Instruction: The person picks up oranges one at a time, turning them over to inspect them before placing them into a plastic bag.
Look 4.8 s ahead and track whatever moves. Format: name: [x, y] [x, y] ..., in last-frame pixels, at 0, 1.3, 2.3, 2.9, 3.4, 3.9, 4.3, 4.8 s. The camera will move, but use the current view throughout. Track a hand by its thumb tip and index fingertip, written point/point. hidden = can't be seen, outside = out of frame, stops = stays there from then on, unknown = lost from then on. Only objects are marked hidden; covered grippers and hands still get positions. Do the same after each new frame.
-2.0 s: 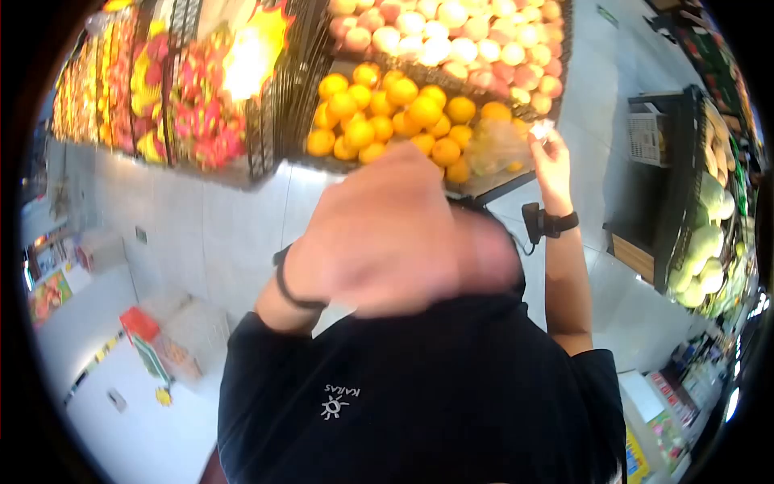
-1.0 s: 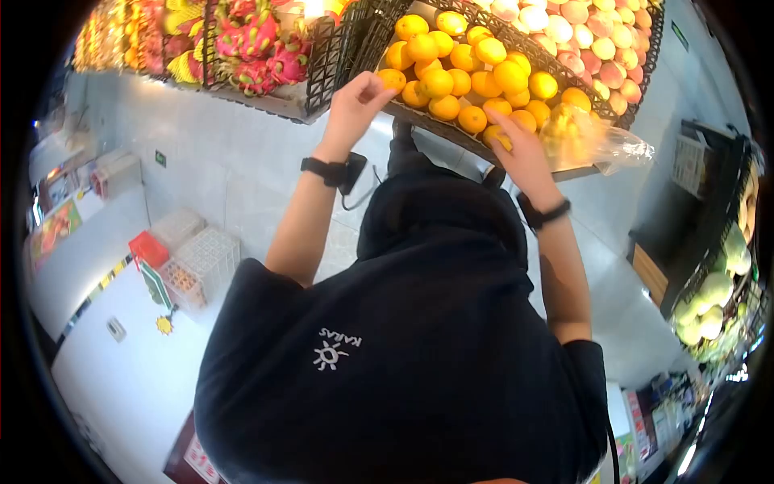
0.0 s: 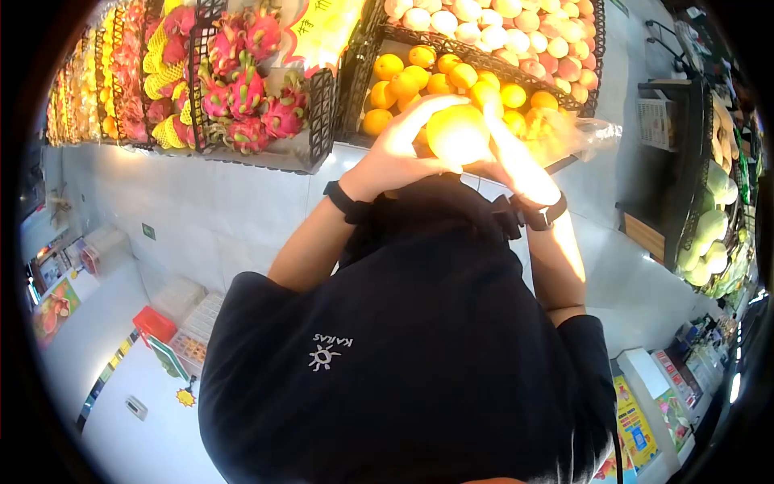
orange: [457, 133] [496, 147] [455, 115] [467, 113] hidden hidden hidden hidden
orange: hidden hidden [411, 95] [414, 101] [436, 140] [437, 105] [452, 128] [446, 109]
left hand: [458, 162]/[464, 97] [472, 165]/[484, 95] [402, 97]/[393, 82] [418, 99]/[416, 75] [416, 129]/[454, 116] [453, 149]/[447, 80] [425, 155]/[453, 104] [382, 94]/[379, 80]
right hand: [490, 100]/[453, 111] [487, 177]/[512, 115] [445, 125]/[465, 98] [472, 117]/[478, 99] [443, 168]/[447, 109] [475, 129]/[467, 108] [435, 188]/[456, 112] [423, 106]/[450, 84]

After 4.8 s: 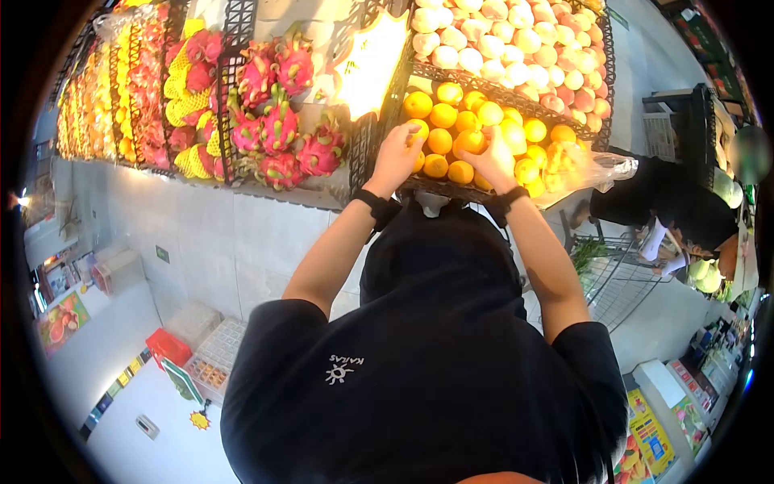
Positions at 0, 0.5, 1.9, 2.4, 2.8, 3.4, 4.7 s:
orange: [470, 144] [456, 133] hidden hidden hidden hidden hidden
orange: [417, 105] [420, 103] [511, 199] [540, 186] [505, 158] [416, 94] [420, 101]
left hand: [422, 137]/[418, 123] [427, 112]/[420, 87] [493, 205]/[511, 156] [549, 214]/[545, 157] [489, 157]/[499, 156] [421, 162]/[410, 139] [495, 190]/[491, 135]
right hand: [460, 149]/[483, 127] [450, 144]/[459, 118] [516, 229]/[533, 178] [566, 187]/[550, 156] [500, 184]/[508, 132] [417, 102]/[417, 74] [525, 168]/[485, 164]

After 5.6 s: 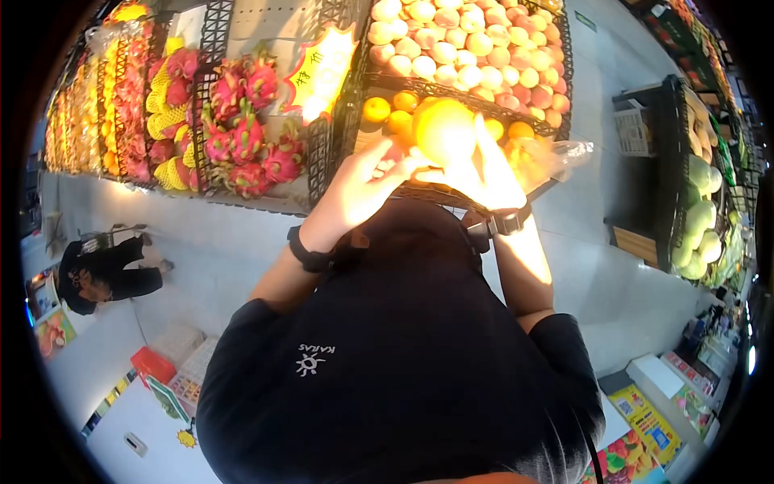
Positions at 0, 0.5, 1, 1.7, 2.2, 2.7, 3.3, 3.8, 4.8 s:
orange: [444, 131] [389, 131] [372, 122] hidden hidden hidden hidden hidden hidden
orange: hidden hidden hidden [350, 147] [362, 128] [444, 124] [436, 141] [394, 136] [359, 151]
left hand: [409, 161]/[406, 154] [388, 156]/[373, 93] [343, 125]/[338, 113] [342, 173]/[343, 169] [351, 157]/[352, 141] [437, 155]/[440, 98] [433, 180]/[425, 103] [407, 182]/[391, 100] [329, 157]/[332, 155]
right hand: [469, 136]/[433, 118] [400, 133]/[387, 121] [373, 137]/[373, 109] [367, 147]/[363, 135] [367, 145]/[375, 123] [474, 124]/[455, 132] [423, 162]/[447, 113] [440, 125]/[415, 107] [359, 163]/[373, 142]

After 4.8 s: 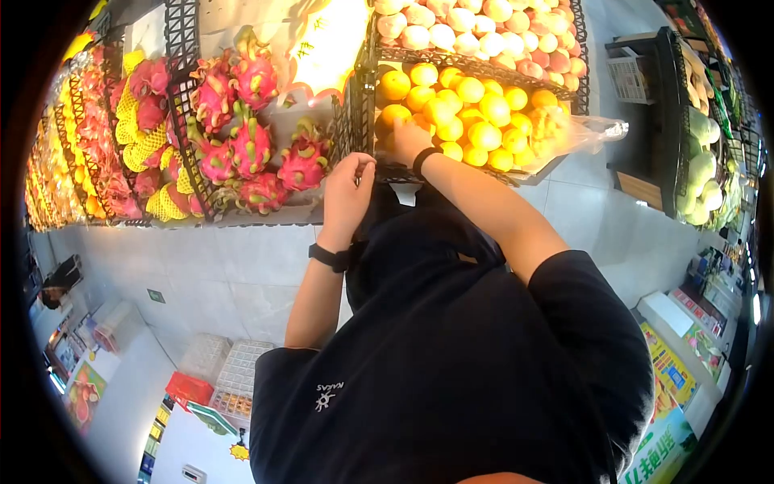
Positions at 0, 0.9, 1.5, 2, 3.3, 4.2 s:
orange: [392, 142] [409, 140] hidden hidden hidden hidden
orange: hidden [495, 111] [514, 119] [583, 199] [550, 210] [396, 169]
left hand: [371, 161]/[372, 157] [385, 158]/[386, 158] [463, 155]/[461, 144] [585, 228]/[604, 183] [551, 227]/[553, 181] [381, 194]/[384, 188]
right hand: [387, 151]/[398, 125] [477, 109]/[482, 93] [518, 125]/[519, 105] [604, 183]/[578, 174] [553, 225]/[561, 202] [407, 167]/[389, 158]

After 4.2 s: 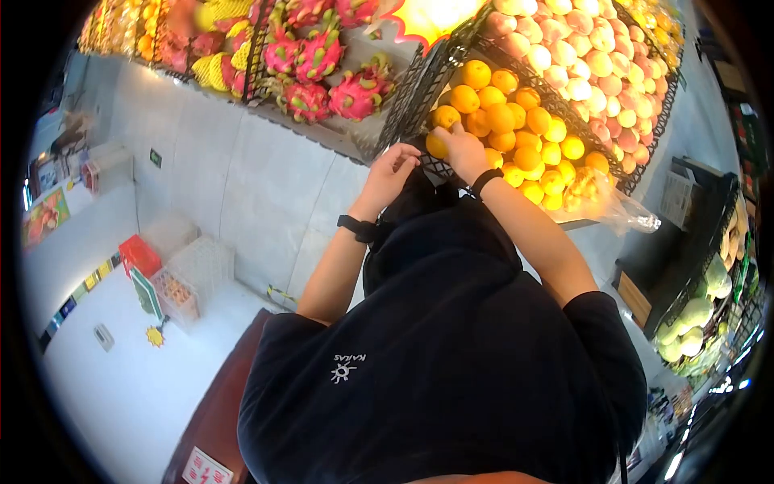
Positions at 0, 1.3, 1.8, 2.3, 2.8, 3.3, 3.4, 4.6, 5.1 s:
orange: hidden hidden [555, 183] [572, 202] [544, 201] [552, 229] [564, 243] [625, 271] [606, 246]
left hand: [414, 156]/[419, 152] [445, 134]/[450, 123] [453, 123]/[456, 118] [516, 170]/[527, 149] [525, 230]/[571, 179] [549, 226]/[580, 217] [564, 238]/[591, 237] [615, 281]/[647, 255] [598, 258]/[631, 217]
right hand: [449, 148]/[437, 131] [544, 151]/[553, 137] [550, 191]/[563, 170] [561, 218]/[588, 188] [544, 223]/[566, 192] [534, 243]/[577, 214] [546, 254]/[587, 228] [604, 275]/[640, 269] [578, 247]/[623, 250]

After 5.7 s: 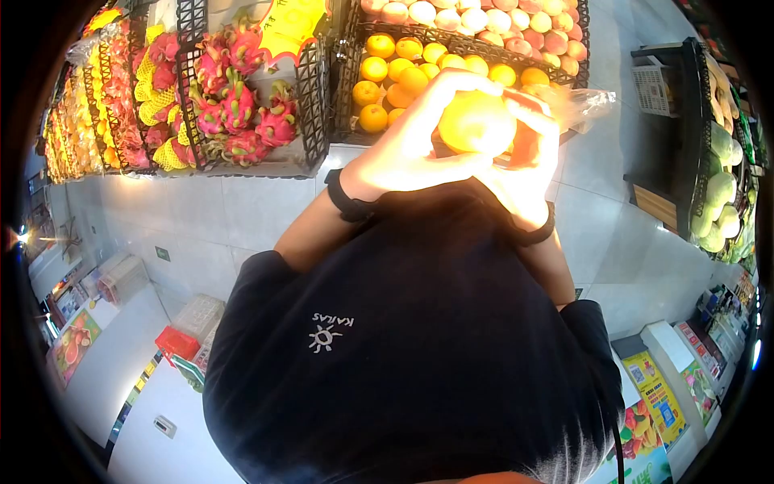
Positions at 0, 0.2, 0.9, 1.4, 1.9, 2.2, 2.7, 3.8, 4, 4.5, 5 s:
clear plastic bag with fruit: [578, 108] [578, 108] [578, 108] [578, 108] [578, 108] [578, 108] [578, 108] [588, 105] [558, 102] [466, 103] [398, 69]
orange: [476, 125] [490, 130] [534, 135] [510, 125] [474, 121] [433, 96] [397, 98] [452, 115] hidden hidden hidden
left hand: [481, 155]/[491, 86] [498, 153]/[508, 99] [529, 163]/[528, 103] [518, 144]/[501, 110] [486, 139]/[474, 110] [438, 115]/[430, 84] [403, 110]/[392, 86] [467, 125]/[452, 84] [548, 141]/[545, 102] [433, 82]/[432, 85] [386, 56]/[386, 59]
right hand: [455, 155]/[504, 100] [469, 159]/[516, 102] [548, 129]/[531, 120] [523, 142]/[514, 104] [482, 118]/[476, 113] [490, 140]/[494, 127] [503, 155]/[506, 139] [570, 114]/[563, 101] [550, 124]/[543, 113] [557, 121]/[562, 102] [549, 127]/[556, 104]

